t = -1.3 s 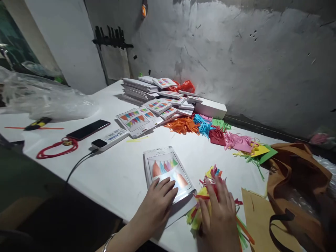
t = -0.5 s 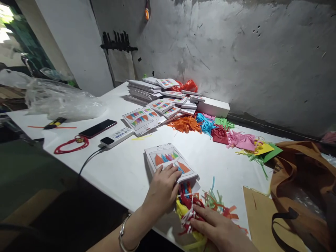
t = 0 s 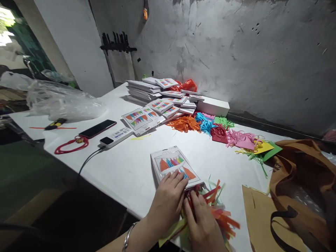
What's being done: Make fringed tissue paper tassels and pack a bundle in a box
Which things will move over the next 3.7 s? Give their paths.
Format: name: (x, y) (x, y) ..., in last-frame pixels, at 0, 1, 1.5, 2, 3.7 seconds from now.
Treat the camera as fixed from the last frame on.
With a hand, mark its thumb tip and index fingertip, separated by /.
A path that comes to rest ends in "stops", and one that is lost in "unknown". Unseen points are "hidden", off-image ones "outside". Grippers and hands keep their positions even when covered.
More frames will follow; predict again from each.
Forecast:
white printed tassel box: (175, 172) (187, 229) (192, 231) (201, 201) (178, 172)
left hand: (180, 188)/(189, 181) (162, 234)/(175, 211) (156, 233)/(168, 223) (157, 234)/(163, 233) (171, 176)/(169, 166)

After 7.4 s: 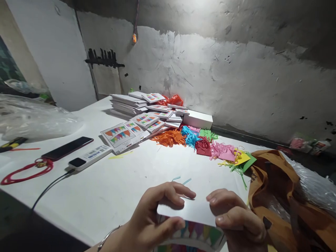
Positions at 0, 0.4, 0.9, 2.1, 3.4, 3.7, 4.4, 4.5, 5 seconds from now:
white printed tassel box: (192, 228) (192, 223) (181, 224) (184, 216) (176, 213) (192, 213) (200, 213) (208, 217) (175, 228)
left hand: (179, 224)/(181, 207) (185, 217)/(190, 199) (183, 218)/(192, 196) (178, 190)/(185, 185) (194, 216)/(181, 163) (190, 197)/(184, 165) (217, 201)/(225, 200) (205, 190)/(215, 189) (188, 182)/(185, 185)
right hand: (219, 220)/(219, 226) (216, 216)/(208, 209) (195, 221)/(190, 201) (217, 208)/(207, 186) unknown

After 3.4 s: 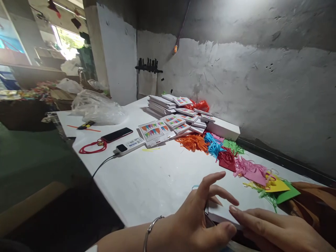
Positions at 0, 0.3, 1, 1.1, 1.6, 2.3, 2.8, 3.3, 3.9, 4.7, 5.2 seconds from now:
white printed tassel box: (220, 228) (238, 234) (243, 237) (253, 246) (204, 239) (194, 244) outside outside outside outside outside
left hand: (239, 239)/(226, 175) (234, 215)/(227, 178) (266, 232)/(276, 234) (248, 213)/(260, 215) (219, 195)/(213, 196) (207, 193)/(200, 195) outside unknown

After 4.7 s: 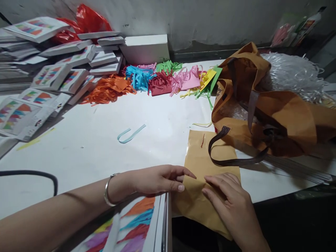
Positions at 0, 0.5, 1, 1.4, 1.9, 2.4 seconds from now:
white printed tassel box: (131, 225) (134, 226) (138, 224) (142, 222) (160, 179) (170, 193)
tan sticker backing sheet: (207, 182) (202, 181) (201, 180) (204, 188) (184, 196) (184, 196)
left hand: (189, 190)/(199, 184) (191, 182)/(196, 184) (190, 182)/(196, 185) (189, 177)/(193, 177) (95, 134)/(116, 141) (90, 175)/(110, 178)
right hand: (206, 186)/(205, 181) (205, 184)/(199, 184) (208, 186)/(198, 187) (211, 201)/(208, 207) (191, 206)/(194, 211) (105, 210)/(116, 210)

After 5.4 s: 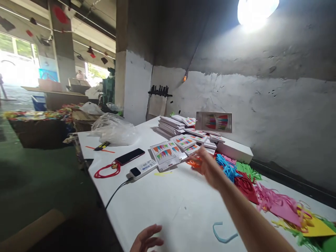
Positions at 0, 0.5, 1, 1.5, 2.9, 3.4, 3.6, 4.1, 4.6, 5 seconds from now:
white printed tassel box: (214, 122) (212, 129) stops
stack of green fringed tissue sheets: (315, 241) (315, 241) (315, 241) (315, 241) (315, 241) (315, 241) (315, 241) (315, 241) (309, 226) (331, 218)

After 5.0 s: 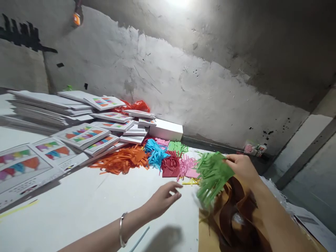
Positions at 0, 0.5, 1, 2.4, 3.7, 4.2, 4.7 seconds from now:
stack of green fringed tissue sheets: (214, 175) (158, 245) outside outside (196, 144) (219, 169) (219, 169)
left hand: (180, 195)/(182, 188) (168, 214)/(178, 208) (159, 229)/(159, 221) (144, 240)/(159, 224) (202, 137)/(199, 135) (237, 210)/(236, 194) outside/(182, 247)
right hand: (222, 160)/(221, 163) (176, 206)/(176, 199) (157, 229)/(156, 232) (166, 223)/(167, 224) unknown

